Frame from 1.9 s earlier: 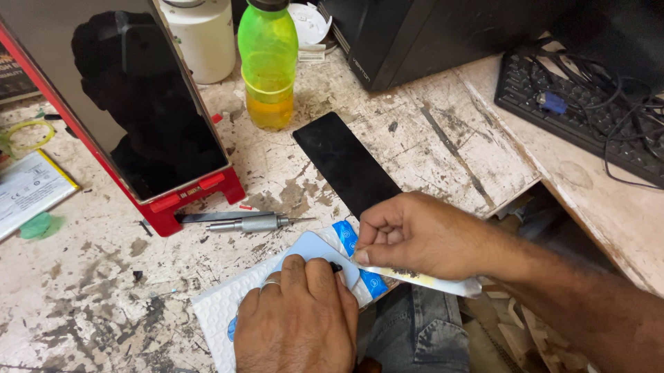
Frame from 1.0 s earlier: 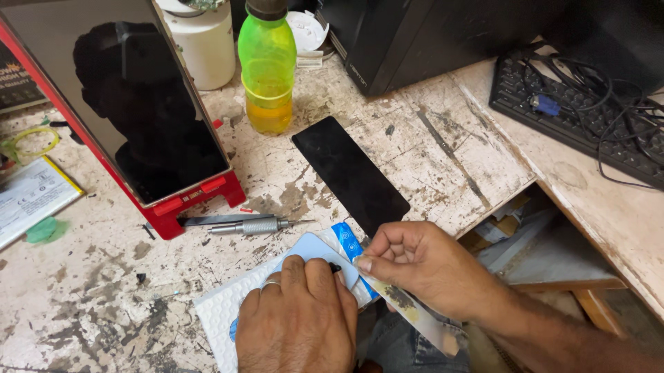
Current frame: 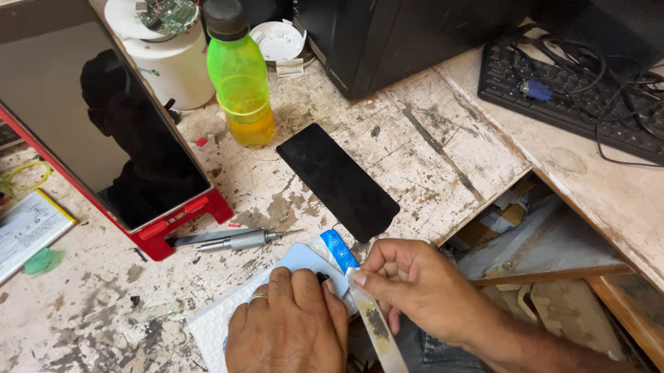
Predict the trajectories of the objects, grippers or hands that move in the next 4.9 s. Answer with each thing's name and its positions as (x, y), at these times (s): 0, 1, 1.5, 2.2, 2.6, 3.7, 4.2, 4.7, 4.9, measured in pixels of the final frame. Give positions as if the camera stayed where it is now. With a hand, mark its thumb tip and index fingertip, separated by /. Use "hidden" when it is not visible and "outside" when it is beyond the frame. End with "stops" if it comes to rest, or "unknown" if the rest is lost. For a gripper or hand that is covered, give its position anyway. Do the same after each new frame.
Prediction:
black screen protector sheet with gold lettering: (338, 181) (338, 181) (332, 178) (348, 190) (346, 189) (365, 193) (354, 200) (357, 205) (362, 194)
right hand: (357, 277)/(368, 288) (375, 269)/(374, 275) (364, 236)/(377, 157) (364, 258)/(356, 237) (361, 259)/(351, 236) (357, 267)/(360, 252) (359, 270)/(360, 257) (356, 274)/(359, 263) (355, 272)/(359, 268)

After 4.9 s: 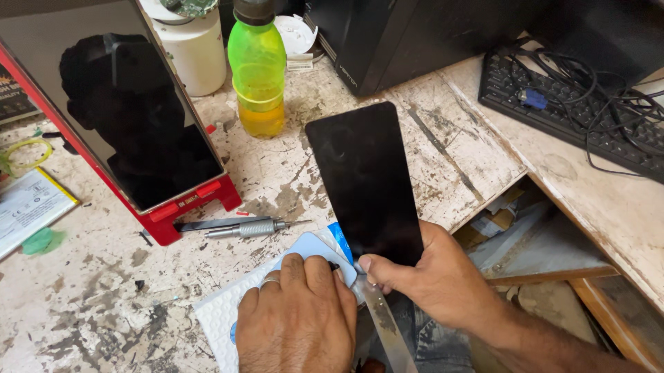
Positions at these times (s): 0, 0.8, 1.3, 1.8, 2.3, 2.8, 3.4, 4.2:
flat metal pry tool: (385, 326) (385, 326) (385, 326) (385, 326) (385, 326) (377, 333) (366, 264) (374, 230)
black screen protector sheet with gold lettering: (369, 188) (374, 184) (368, 186) (362, 184) (361, 188) (361, 188) (426, 143) (486, 136)
left hand: (341, 281)/(320, 274) (337, 281)/(318, 276) (340, 281)/(318, 275) (339, 282)/(319, 278) (338, 282)/(319, 280) (340, 283)/(321, 281) (341, 281)/(319, 282) (349, 296)/(313, 280)
right hand: (362, 262)/(365, 258) (363, 266)/(369, 261) (360, 266)/(367, 267) (360, 264)/(367, 263) (359, 266)/(364, 264) (358, 269)/(365, 272) (382, 208)/(383, 214) (393, 215)/(379, 212)

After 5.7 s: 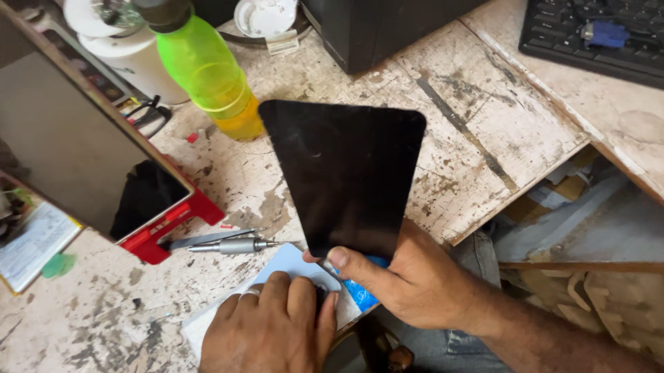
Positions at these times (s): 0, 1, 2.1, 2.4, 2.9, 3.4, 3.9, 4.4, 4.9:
flat metal pry tool: hidden (365, 218) (325, 177) (347, 247) (380, 288) (368, 290) (377, 273) (360, 276) (356, 279)
black screen protector sheet with gold lettering: (345, 178) (394, 129) (403, 159) stops
light blue folding phone: (290, 273) (290, 273) (300, 265) stops
right hand: (332, 257)/(318, 253) (420, 182)/(449, 121) (328, 195)/(321, 191) (350, 263)/(345, 264) (332, 291)/(341, 287) (328, 296)/(335, 283) (335, 281)/(346, 274) (337, 268)/(357, 283) (331, 276)/(357, 287)

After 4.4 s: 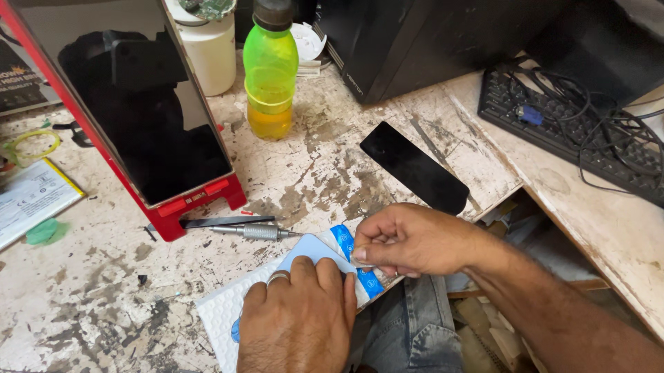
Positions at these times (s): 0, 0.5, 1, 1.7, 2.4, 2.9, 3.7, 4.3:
flat metal pry tool: (367, 268) (366, 269) (365, 274) (368, 281) (371, 286) (392, 316) (387, 334) (371, 334)
right hand: (356, 256)/(371, 270) (354, 259)/(373, 272) (357, 264)/(383, 280) (360, 266)/(367, 289) (364, 268)/(373, 279) (368, 277)/(368, 286) (368, 280)/(375, 293) (371, 286)/(372, 298)

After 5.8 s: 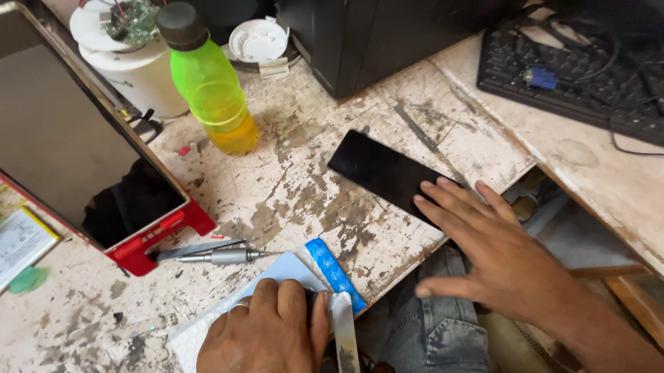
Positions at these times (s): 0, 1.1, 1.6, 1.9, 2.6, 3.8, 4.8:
flat metal pry tool: (345, 336) (345, 336) (353, 352) (354, 351) (353, 359) (347, 362) (341, 362)
black screen protector sheet with gold lettering: (389, 177) (391, 200) (347, 207) (336, 211) (330, 209) (346, 206) (344, 208)
small black and grey clip-like tool: (309, 298) (310, 308) (313, 311) (313, 311) (310, 316) (307, 313) (303, 312)
left hand: (324, 302)/(293, 296) (322, 305)/(292, 300) (338, 323)/(294, 304) (339, 324)/(296, 306) (340, 329)/(290, 314) (339, 323)/(289, 314) (339, 318)/(288, 305)
right hand: (420, 285)/(419, 200) (363, 284)/(363, 282) (348, 288)/(350, 278) (348, 286)/(351, 274) (342, 297)/(350, 292) (336, 290)/(340, 290) (334, 290)/(339, 293)

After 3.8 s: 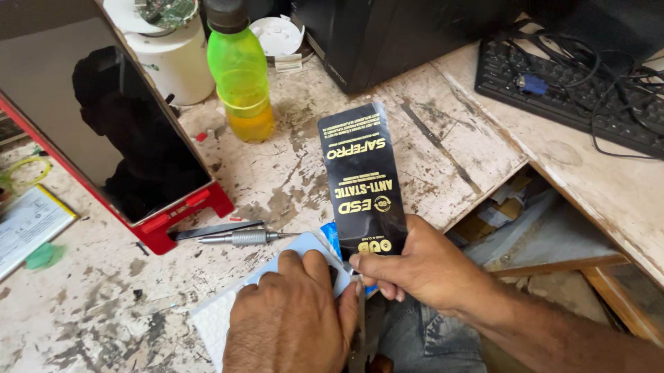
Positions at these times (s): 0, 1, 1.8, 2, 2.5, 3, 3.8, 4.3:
flat metal pry tool: (358, 334) (353, 334) (349, 335) (349, 332) (348, 334) (345, 334) stops
black screen protector sheet with gold lettering: (363, 184) (361, 187) (352, 188) (354, 182) (352, 186) (353, 189) (351, 187) (348, 187)
light blue folding phone: (305, 261) (299, 260) (296, 259) (296, 258) (299, 260) (296, 259) (286, 283) (286, 283)
small black and grey clip-like tool: (332, 276) (329, 274) (328, 275) (328, 273) (329, 276) (323, 276) (157, 307) (137, 311)
left hand: (354, 294)/(306, 286) (354, 289)/(305, 277) (349, 293)/(300, 280) (348, 291)/(300, 278) (350, 292)/(302, 282) (344, 291)/(294, 281) (189, 311)/(135, 319) (358, 357)/(317, 343)

